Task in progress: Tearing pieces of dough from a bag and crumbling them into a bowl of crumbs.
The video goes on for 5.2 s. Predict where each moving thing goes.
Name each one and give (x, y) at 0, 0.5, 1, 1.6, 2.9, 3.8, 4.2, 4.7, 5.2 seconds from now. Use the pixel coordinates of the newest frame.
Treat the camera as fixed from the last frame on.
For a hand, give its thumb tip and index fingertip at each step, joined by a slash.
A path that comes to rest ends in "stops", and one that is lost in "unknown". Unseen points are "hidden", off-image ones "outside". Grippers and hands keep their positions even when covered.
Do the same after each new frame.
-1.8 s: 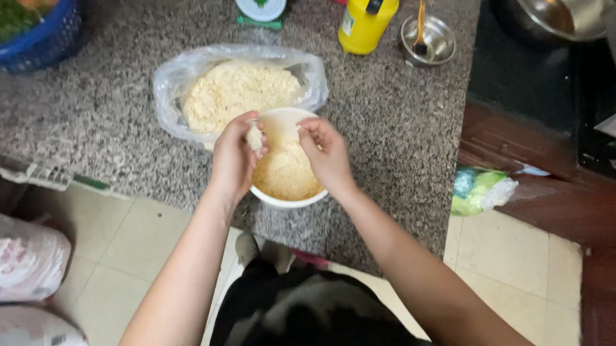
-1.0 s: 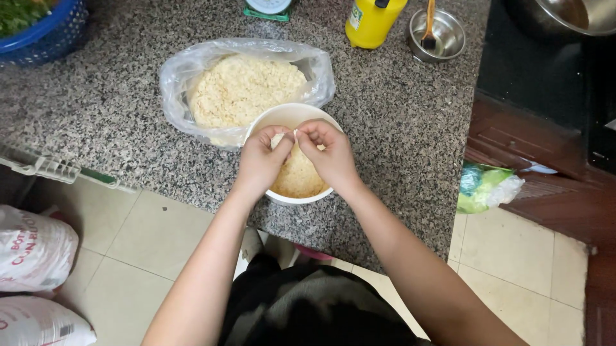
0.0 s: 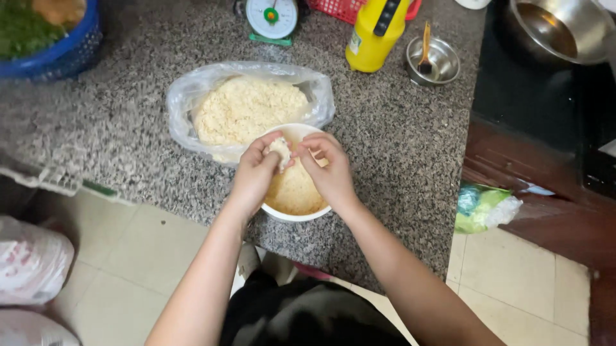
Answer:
small clump of pale stringy dough: (280, 151) (275, 148) (274, 156) (275, 157) (276, 159) (271, 147) (273, 146) (267, 147) (272, 147)
left hand: (275, 160)/(276, 137) (279, 157)/(272, 133) (286, 155)/(285, 144) (285, 154)/(285, 145) (291, 157)/(292, 152) (261, 155)/(266, 134) (273, 159)/(269, 131) (281, 158)/(267, 130) (271, 157)/(268, 131)
right hand: (297, 150)/(299, 145) (305, 148)/(305, 146) (300, 148)/(298, 148) (309, 143)/(306, 144) (303, 145)/(295, 144) (297, 148)/(296, 144) (287, 160)/(288, 155) (294, 153)/(292, 149) (285, 157)/(288, 141)

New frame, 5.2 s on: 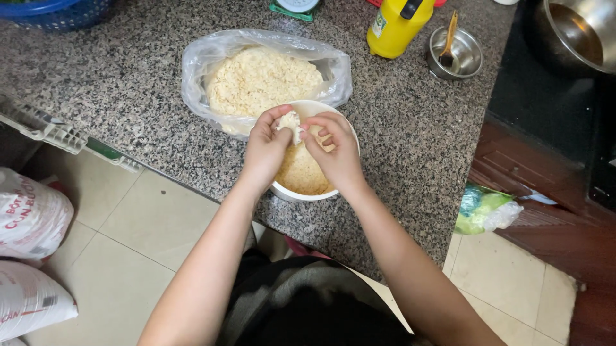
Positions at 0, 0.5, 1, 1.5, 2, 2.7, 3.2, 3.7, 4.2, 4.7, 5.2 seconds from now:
left hand: (287, 135)/(287, 108) (292, 134)/(288, 108) (297, 135)/(292, 110) (294, 136)/(291, 111) (299, 136)/(293, 110) (295, 131)/(287, 108) (300, 137)/(290, 110) (301, 138)/(289, 108) (295, 139)/(286, 105) stops
right hand: (301, 136)/(306, 120) (329, 127)/(326, 123) (319, 128)/(318, 126) (317, 129)/(315, 126) (322, 122)/(316, 127) (317, 127)/(316, 124) (311, 127)/(309, 126) (301, 138)/(301, 128) (312, 131)/(307, 126) (302, 137)/(300, 130) (318, 129)/(319, 122)

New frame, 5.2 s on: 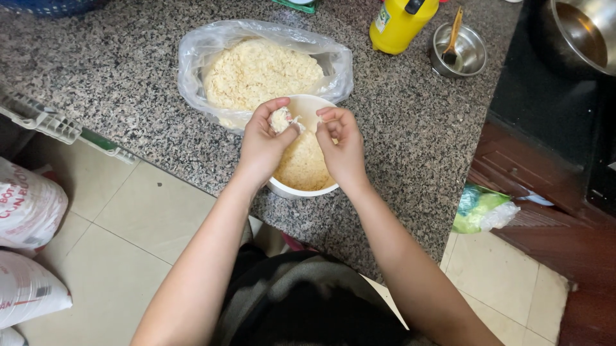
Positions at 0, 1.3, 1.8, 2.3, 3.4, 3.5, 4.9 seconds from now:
right hand: (320, 125)/(321, 118) (309, 128)/(312, 114) (300, 134)/(312, 110) (318, 123)/(317, 114) (320, 124)/(319, 122) (323, 123)/(325, 117) (312, 129)/(312, 130)

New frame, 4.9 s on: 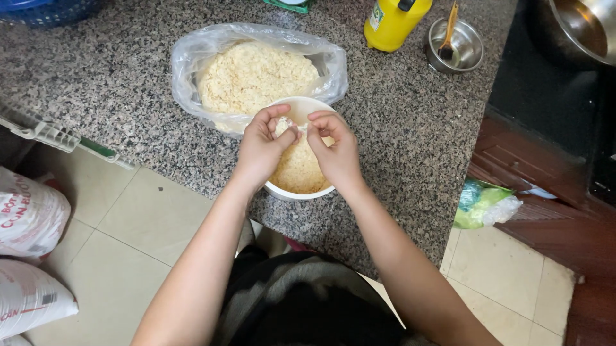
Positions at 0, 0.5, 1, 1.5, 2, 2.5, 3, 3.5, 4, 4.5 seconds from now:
right hand: (309, 129)/(309, 130) (306, 130)/(305, 129) (310, 129)/(308, 126) (301, 131)/(303, 122) (314, 125)/(311, 121) (313, 126)/(311, 126) (312, 125)/(310, 123) (311, 126)/(310, 122) (314, 129)/(312, 128) (322, 126)/(318, 125)

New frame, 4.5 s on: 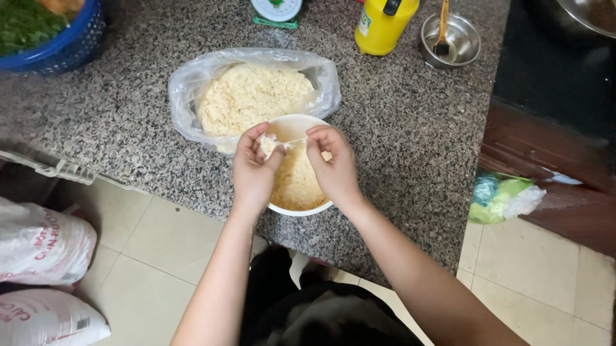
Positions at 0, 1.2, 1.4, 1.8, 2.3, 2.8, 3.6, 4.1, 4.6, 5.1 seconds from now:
small clump of pale stringy dough: (268, 144) (253, 148) (257, 148) (272, 147) (270, 150) (269, 152) (274, 154) (261, 150) stops
left hand: (283, 151)/(265, 125) (268, 150)/(251, 131) (269, 152)/(252, 134) (265, 155)/(257, 127) (269, 152)/(258, 132) (268, 149)/(255, 131) (287, 162)/(276, 134) (273, 150)/(264, 131) (265, 145)/(256, 130) (271, 146)/(262, 132)
right hand: (311, 141)/(307, 140) (292, 146)/(290, 147) (294, 147)/(292, 140) (287, 144)/(285, 136) (284, 148)/(284, 145) (282, 150)/(284, 145) (296, 143)/(292, 140) (301, 144)/(302, 128) (293, 148)/(292, 145) (283, 153)/(285, 143)

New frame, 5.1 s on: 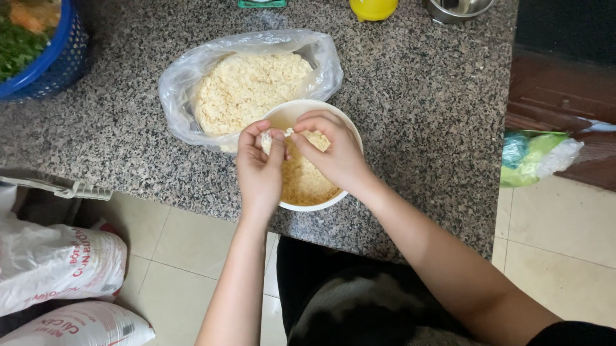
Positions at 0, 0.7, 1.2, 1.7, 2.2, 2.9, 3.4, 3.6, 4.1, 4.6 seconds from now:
small clump of pale stringy dough: (269, 141) (274, 145) (269, 145) (271, 146) (269, 147) (268, 148) (266, 139) (274, 143) (280, 138) (287, 139)
left hand: (281, 135)/(269, 122) (292, 142)/(279, 123) (285, 143)/(265, 122) (288, 143)/(266, 123) (286, 141)/(264, 122) (285, 141)/(263, 122) (271, 135)/(262, 119) (257, 132)/(263, 115) (284, 151)/(265, 114) (291, 150)/(265, 110)
right hand: (296, 141)/(296, 129) (298, 139)/(296, 135) (311, 125)/(307, 122) (296, 143)/(292, 136) (306, 131)/(303, 128) (304, 132)/(300, 127) (311, 127)/(303, 122) (299, 135)/(302, 127) (292, 146)/(292, 140) (298, 140)/(298, 135)

